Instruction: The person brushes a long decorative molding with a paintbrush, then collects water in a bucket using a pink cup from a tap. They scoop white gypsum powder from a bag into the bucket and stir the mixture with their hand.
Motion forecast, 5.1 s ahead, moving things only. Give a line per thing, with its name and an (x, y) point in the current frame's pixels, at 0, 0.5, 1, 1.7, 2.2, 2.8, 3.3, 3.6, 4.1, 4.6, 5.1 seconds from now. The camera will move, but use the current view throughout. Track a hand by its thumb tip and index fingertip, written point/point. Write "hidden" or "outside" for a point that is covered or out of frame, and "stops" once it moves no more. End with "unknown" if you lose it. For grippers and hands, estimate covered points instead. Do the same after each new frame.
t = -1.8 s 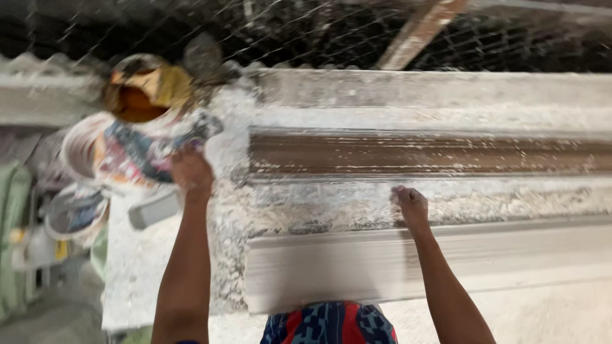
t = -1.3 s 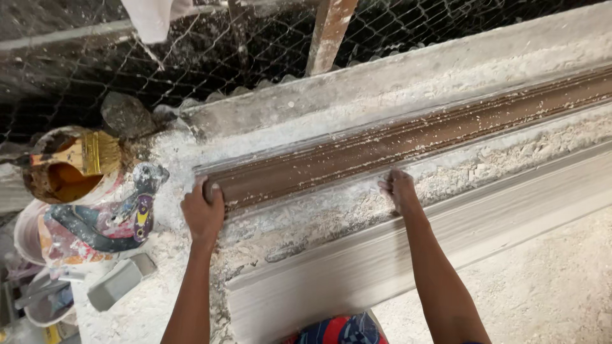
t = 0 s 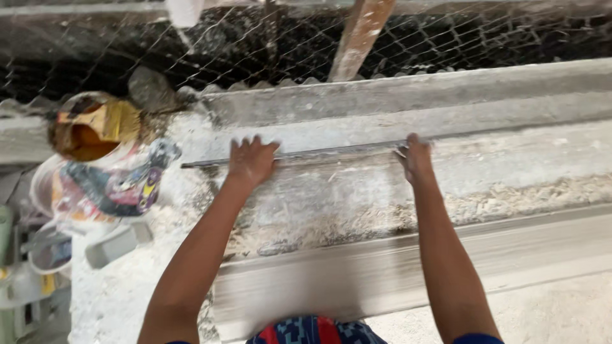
long brown molding mold: (392, 145) (386, 207) (410, 173) (422, 169) (443, 176) (394, 174) (391, 172) (451, 151) stops
paintbrush with yellow bristles: (101, 119) (101, 119) (101, 119) (101, 119) (101, 119) (101, 119) (101, 119) (101, 119) (114, 122) (87, 126) (3, 148)
left hand: (280, 165)/(285, 143) (257, 255)/(272, 229) (234, 226)/(247, 195) (241, 218)/(244, 187) (240, 218)/(245, 187) (198, 197)/(178, 200) (226, 199)/(205, 194) (182, 193)/(177, 181) (128, 109)/(130, 108) (120, 124)/(114, 119) (70, 145)/(68, 134)
right hand: (408, 132)/(408, 135) (490, 204)/(482, 199) (453, 175)/(451, 175) (438, 179)/(439, 188) (444, 188)/(445, 196) (400, 185)/(430, 166) (408, 179)/(429, 161) (321, 195)/(328, 208) (225, 245)/(228, 236) stops

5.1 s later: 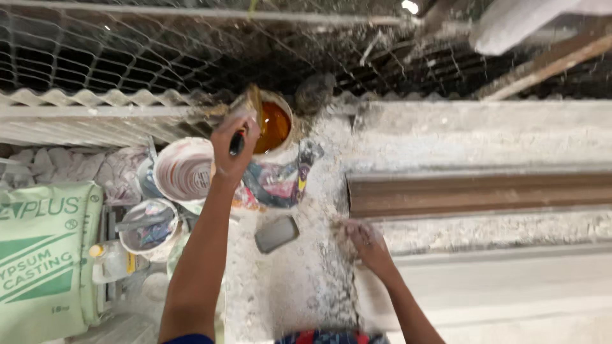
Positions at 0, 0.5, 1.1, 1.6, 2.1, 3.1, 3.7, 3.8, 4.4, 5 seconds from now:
paintbrush with yellow bristles: (245, 119) (304, 123) outside outside outside outside outside outside outside outside
left hand: (256, 125)/(256, 116) (285, 122)/(285, 109) (517, 202)/(541, 177) outside outside outside outside outside outside outside
right hand: (351, 231)/(347, 226) (377, 237)/(372, 230) (470, 277)/(462, 266) outside/(607, 299) outside outside outside outside outside outside

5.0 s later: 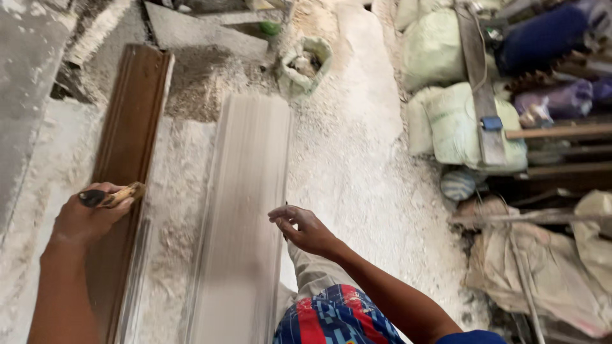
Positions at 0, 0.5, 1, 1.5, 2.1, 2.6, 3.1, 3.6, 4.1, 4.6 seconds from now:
paintbrush with yellow bristles: (117, 197) (92, 281) outside outside outside outside outside outside outside outside
left hand: (130, 201)/(122, 190) (107, 286)/(101, 275) outside outside outside outside outside outside outside outside
right hand: (279, 219)/(272, 215) (285, 336)/(277, 326) outside outside outside outside outside outside outside outside

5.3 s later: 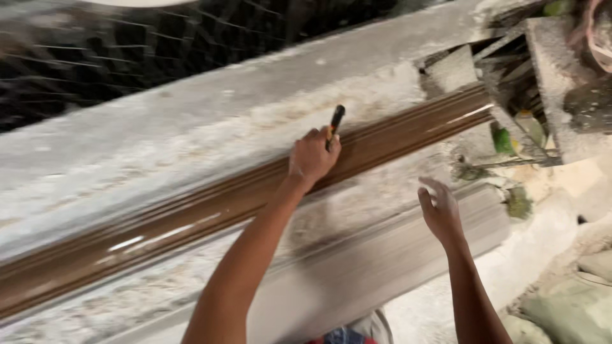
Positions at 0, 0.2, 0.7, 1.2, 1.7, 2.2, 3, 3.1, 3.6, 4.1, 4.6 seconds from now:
paintbrush with yellow bristles: (332, 134) (395, 114) (488, 77) (457, 110) (220, 192) outside outside outside outside outside outside
left hand: (336, 136)/(327, 135) (384, 119)/(374, 124) (473, 84)/(461, 87) (447, 116)/(433, 107) (240, 170)/(221, 171) (22, 249)/(5, 250) outside outside outside outside outside
right hand: (423, 189)/(423, 178) (450, 160)/(457, 151) (456, 136)/(447, 134) (473, 133)/(465, 129) (404, 154)/(402, 143) (165, 266)/(172, 242) outside outside outside outside outside

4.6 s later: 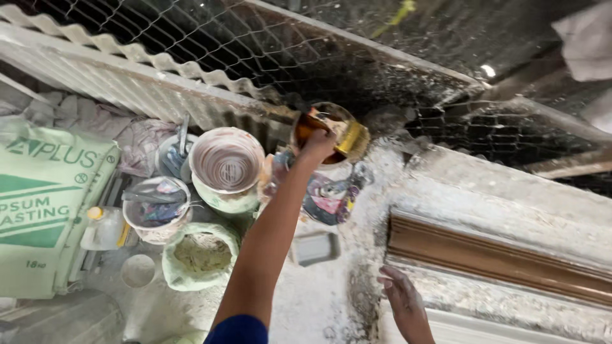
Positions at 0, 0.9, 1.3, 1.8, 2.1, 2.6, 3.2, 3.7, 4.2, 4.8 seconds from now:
plaster-coated orange bucket: (227, 161) (201, 157) (389, 273) outside outside outside outside outside outside outside
left hand: (338, 127)/(333, 130) (198, 200)/(180, 188) (312, 305)/(311, 267) outside outside outside outside outside outside outside
right hand: (388, 282)/(386, 270) (360, 275)/(359, 260) outside/(471, 305) outside outside outside outside outside outside outside

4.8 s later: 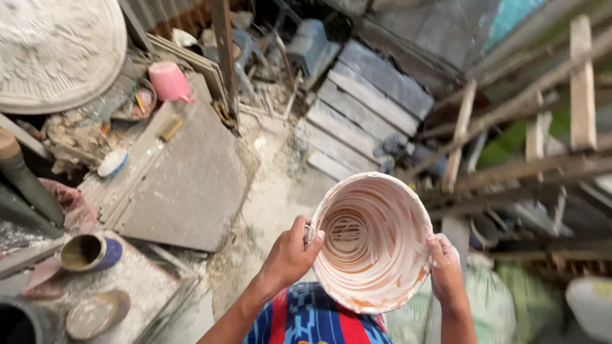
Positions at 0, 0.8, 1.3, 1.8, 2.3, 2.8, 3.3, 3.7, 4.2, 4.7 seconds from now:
plaster-coated orange bucket: (371, 243) (313, 79) (330, 152) (292, 152) (280, 178) (263, 205) (261, 173) stops
pink cup with handle: (169, 81) (169, 81) (169, 81) (169, 81) (169, 81) (169, 81) (169, 81) (156, 89) (234, 135) (240, 117)
left hand: (319, 235)/(311, 228) (309, 114)/(301, 124) (355, 179)/(353, 190) (313, 179)/(317, 187) (293, 189)/(294, 195) (269, 207)/(274, 218) (206, 149)/(196, 151) (155, 119)/(137, 103) (254, 145)/(248, 152) (254, 132)/(251, 137)
right hand: (429, 235)/(423, 242) (302, 53)/(307, 60) (285, 126)/(286, 128) (258, 136)/(254, 136) (261, 174)/(252, 176) (255, 165)/(247, 172) (247, 100)/(240, 98) (249, 105)/(240, 104) (243, 110)/(235, 106) (234, 109)/(231, 109)

